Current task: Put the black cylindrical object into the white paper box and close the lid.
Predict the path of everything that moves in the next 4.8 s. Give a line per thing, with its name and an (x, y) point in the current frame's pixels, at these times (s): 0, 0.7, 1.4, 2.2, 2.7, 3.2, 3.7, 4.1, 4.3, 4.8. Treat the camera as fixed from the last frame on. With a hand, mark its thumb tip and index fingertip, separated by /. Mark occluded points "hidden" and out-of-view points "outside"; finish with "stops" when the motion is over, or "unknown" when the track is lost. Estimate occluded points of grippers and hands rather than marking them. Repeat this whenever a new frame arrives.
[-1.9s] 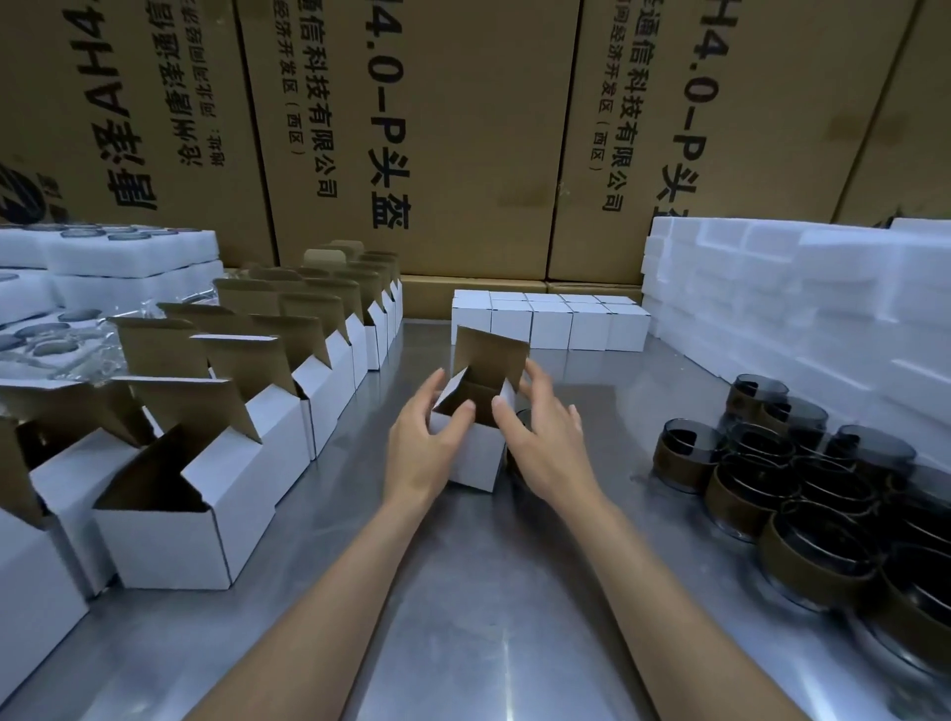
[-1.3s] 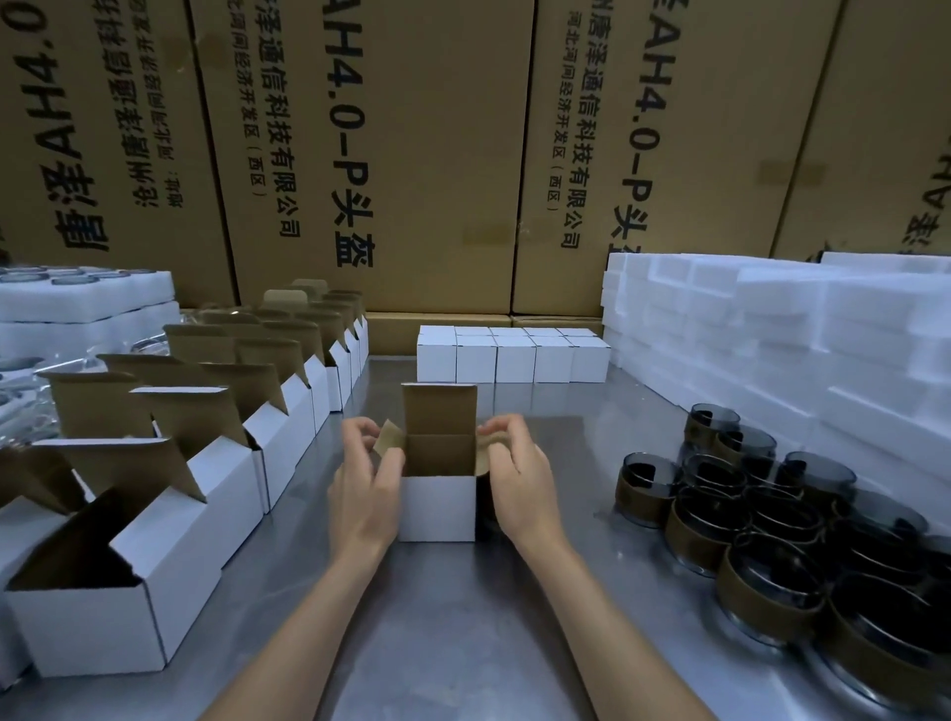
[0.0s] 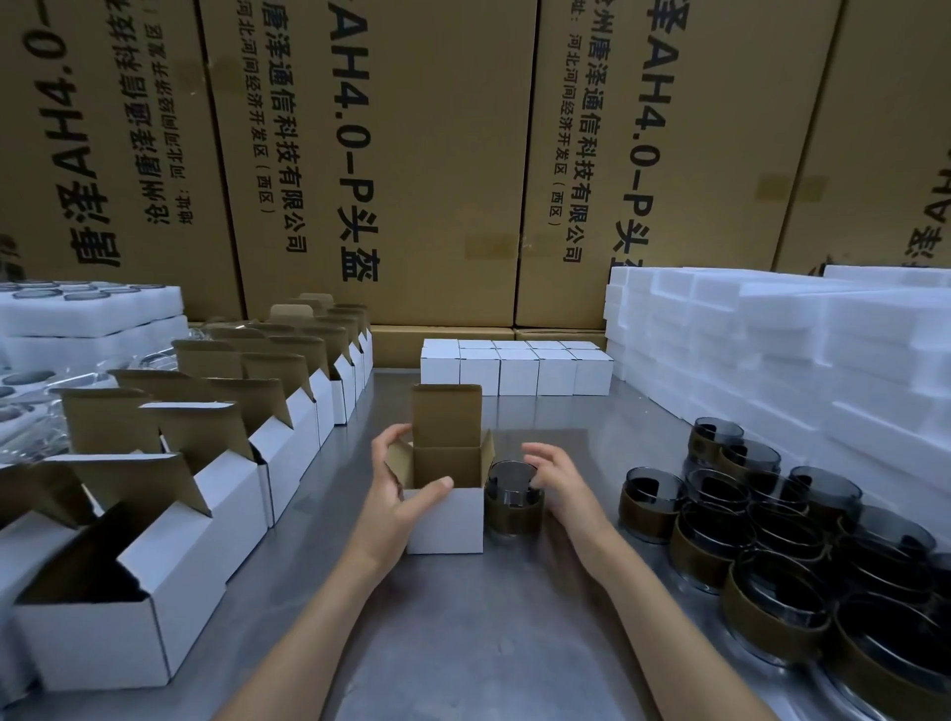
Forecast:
white paper box: (444, 491) (449, 499) (463, 489) (458, 505) (456, 503) (454, 486) (453, 436) (446, 402) (441, 392) (441, 383)
black glass cup with brown band: (513, 500) (474, 434) (463, 470) hidden hidden hidden hidden hidden hidden hidden
left hand: (450, 483)/(419, 427) (469, 488)/(429, 427) (426, 439)/(449, 424) (448, 465)/(452, 455) (454, 475)/(450, 455) (458, 491)/(452, 449) (435, 460)/(427, 428) (423, 416)/(420, 411) (418, 403)/(417, 398) (416, 391)/(416, 385)
right hand: (522, 475)/(513, 448) (456, 455)/(454, 430) (500, 453)/(500, 428) (486, 459)/(473, 459) (470, 476)/(469, 459) (473, 461)/(461, 460) (473, 443)/(489, 419) (470, 411)/(470, 404) (464, 399)/(464, 401) (464, 392)/(471, 404)

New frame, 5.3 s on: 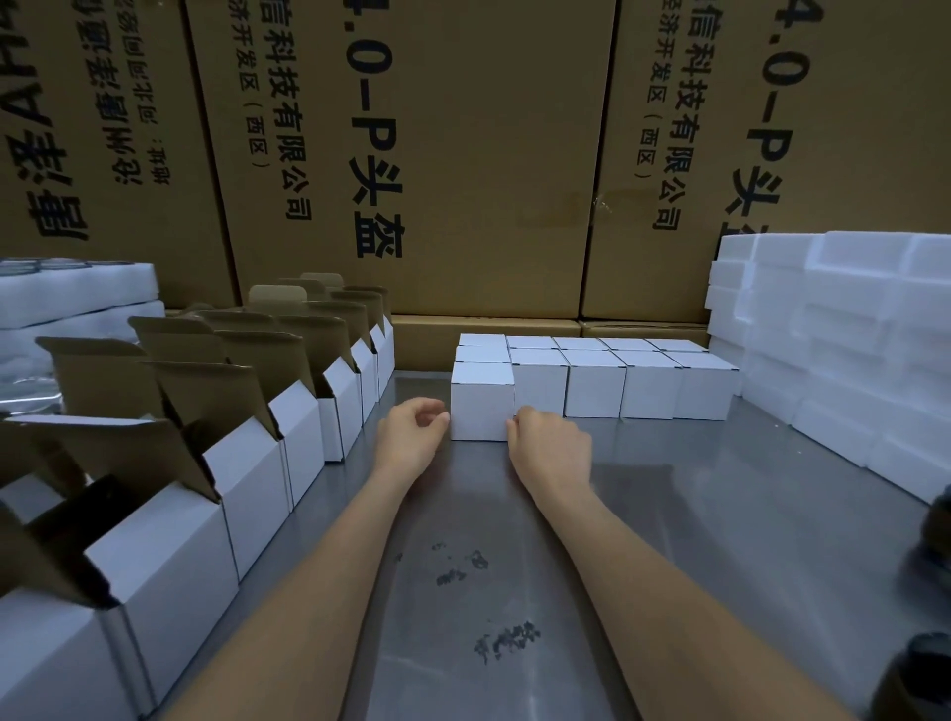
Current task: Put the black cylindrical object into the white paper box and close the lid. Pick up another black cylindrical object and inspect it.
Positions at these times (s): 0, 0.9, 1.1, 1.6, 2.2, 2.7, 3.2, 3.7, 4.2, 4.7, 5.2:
black glass cup with brown band: (939, 528) (939, 528) (939, 528) (754, 528) (526, 529) (503, 592) (526, 580) (525, 588) (538, 570) (527, 576) (536, 571)
left hand: (444, 410)/(441, 402) (475, 594)/(490, 593) (485, 611)/(498, 614) (481, 599)/(498, 607) (496, 611)/(481, 544) (554, 708)/(509, 565) (538, 712)/(528, 588) (522, 710)/(519, 605) outside/(549, 604) (564, 668)/(521, 641) (568, 709)/(528, 561)
right hand: (518, 410)/(526, 426) (689, 484)/(674, 482) (920, 475)/(912, 469) (917, 517)/(900, 502) (554, 530)/(525, 491) (572, 611)/(539, 554) (519, 709)/(563, 576) outside/(558, 590) (583, 590)/(559, 568) (564, 622)/(541, 640) (560, 718)/(564, 582)

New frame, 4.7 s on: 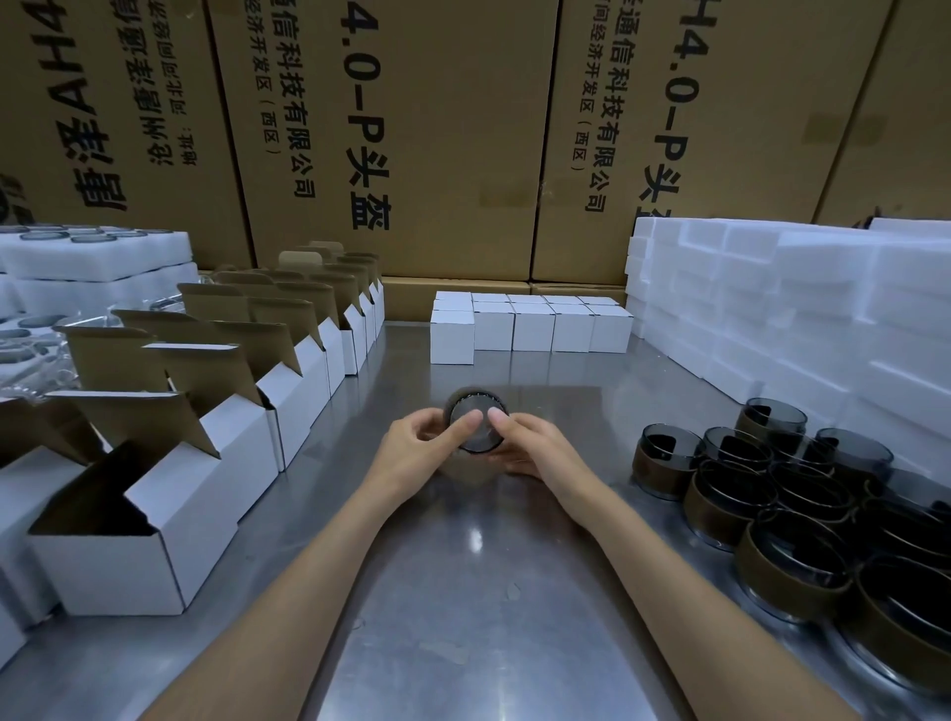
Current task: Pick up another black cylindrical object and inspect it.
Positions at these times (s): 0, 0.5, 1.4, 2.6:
left hand: (481, 416)/(468, 435) (488, 455)/(472, 394) (477, 453)/(462, 397) (486, 458)/(475, 394)
right hand: (485, 411)/(478, 431) (484, 458)/(491, 410) (470, 463)/(493, 393) (473, 463)/(495, 403)

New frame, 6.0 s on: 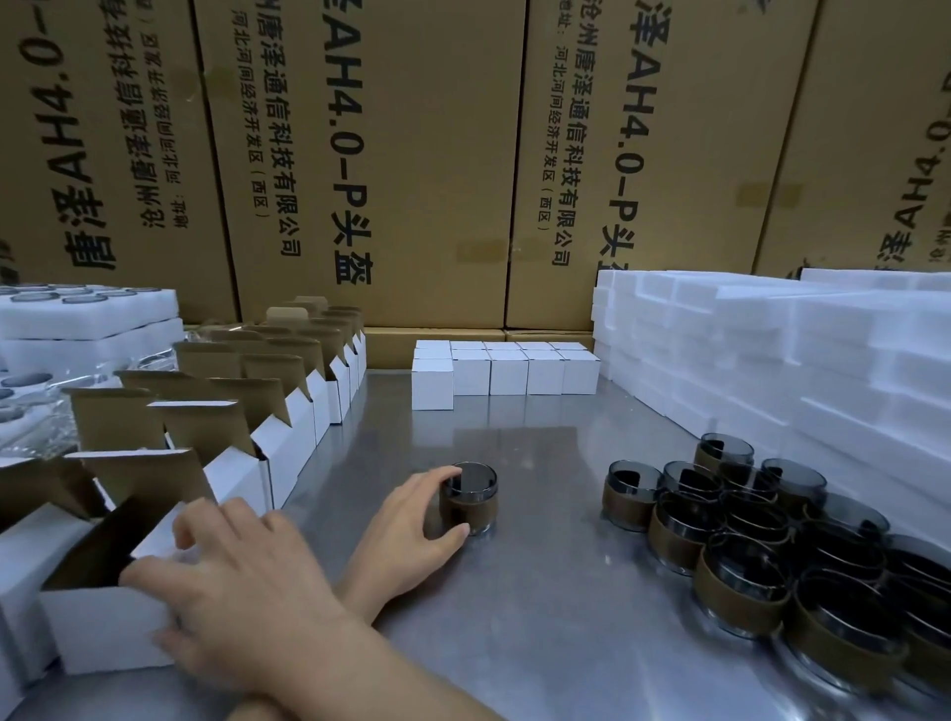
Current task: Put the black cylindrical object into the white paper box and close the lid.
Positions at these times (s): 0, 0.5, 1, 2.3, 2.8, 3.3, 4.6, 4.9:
black glass cup with brown band: hidden (491, 478) hidden (499, 461) (441, 446) (471, 441) (452, 482) (452, 482)
white paper box: (119, 580) (341, 407) (399, 437) (420, 488) (434, 510) (445, 501) stops
right hand: (136, 646)/(109, 581) (355, 450)/(367, 437) (415, 469)/(421, 469) (476, 454)/(505, 420) (418, 455)/(443, 410) (447, 446)/(472, 439) (484, 447)/(488, 421) (477, 450)/(474, 427)

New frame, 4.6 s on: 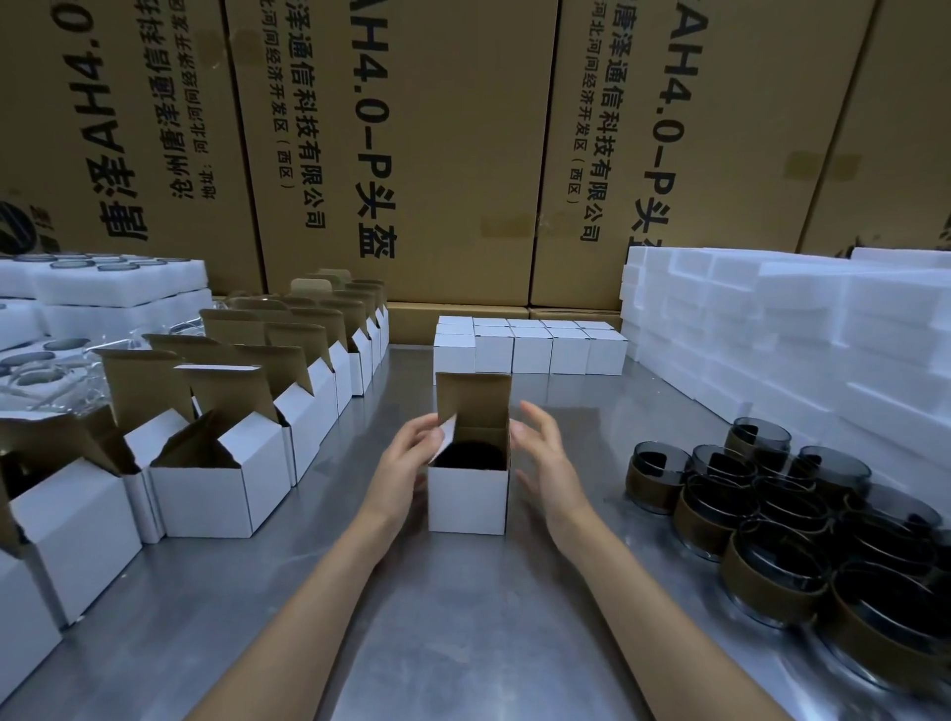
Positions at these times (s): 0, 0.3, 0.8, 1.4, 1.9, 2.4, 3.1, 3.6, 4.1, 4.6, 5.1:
white paper box: (468, 479) (465, 480) (467, 481) (470, 485) (465, 488) (465, 491) (471, 477) (495, 436) (510, 384) (496, 362) (496, 360)
left hand: (437, 425)/(449, 414) (445, 428)/(442, 406) (448, 436)/(451, 397) (471, 449)/(472, 428) (469, 437)/(465, 430) (480, 457)/(473, 438) (459, 437)/(459, 402) (442, 466)/(449, 441) (440, 407)/(431, 395) (447, 379)/(432, 363) (448, 387)/(430, 359)
right hand: (505, 422)/(511, 396) (498, 425)/(495, 402) (483, 447)/(478, 418) (496, 434)/(482, 440) (484, 424)/(477, 438) (496, 425)/(481, 440) (493, 442)/(469, 441) (492, 437)/(518, 399) (512, 385)/(535, 359) (510, 365)/(523, 359) (505, 367)/(521, 363)

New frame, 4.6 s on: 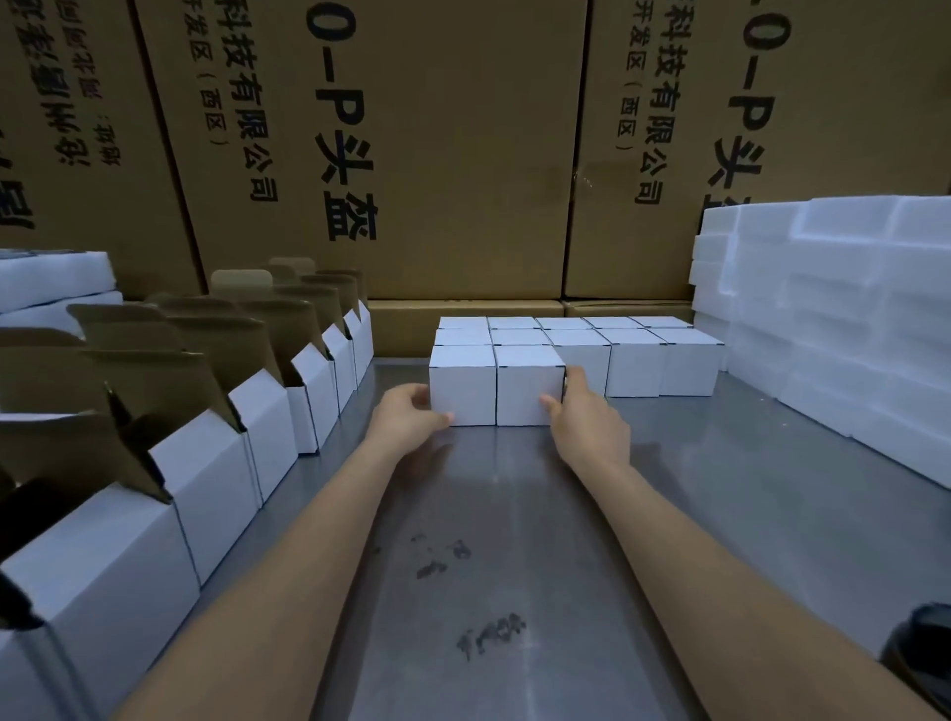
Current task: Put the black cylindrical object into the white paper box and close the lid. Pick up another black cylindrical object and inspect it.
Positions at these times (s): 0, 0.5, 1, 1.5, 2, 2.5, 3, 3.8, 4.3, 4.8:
black glass cup with brown band: (921, 654) (921, 654) (921, 654) (921, 654) (850, 649) (587, 623) (550, 626) (563, 650) (570, 622) (548, 651)
left hand: (453, 417)/(430, 389) (454, 430)/(425, 385) (467, 521)/(453, 470) (457, 661)/(457, 609) (473, 672)/(476, 628) outside/(514, 639) outside/(505, 597) outside/(549, 612) outside/(544, 549) outside/(482, 661)
right hand: (551, 391)/(569, 379) (543, 396)/(569, 387) (568, 490)/(585, 463) (654, 659)/(667, 584) (681, 656)/(701, 591) (532, 694)/(487, 563) outside/(545, 575) outside/(603, 620) (530, 707)/(600, 586) (566, 645)/(559, 672)

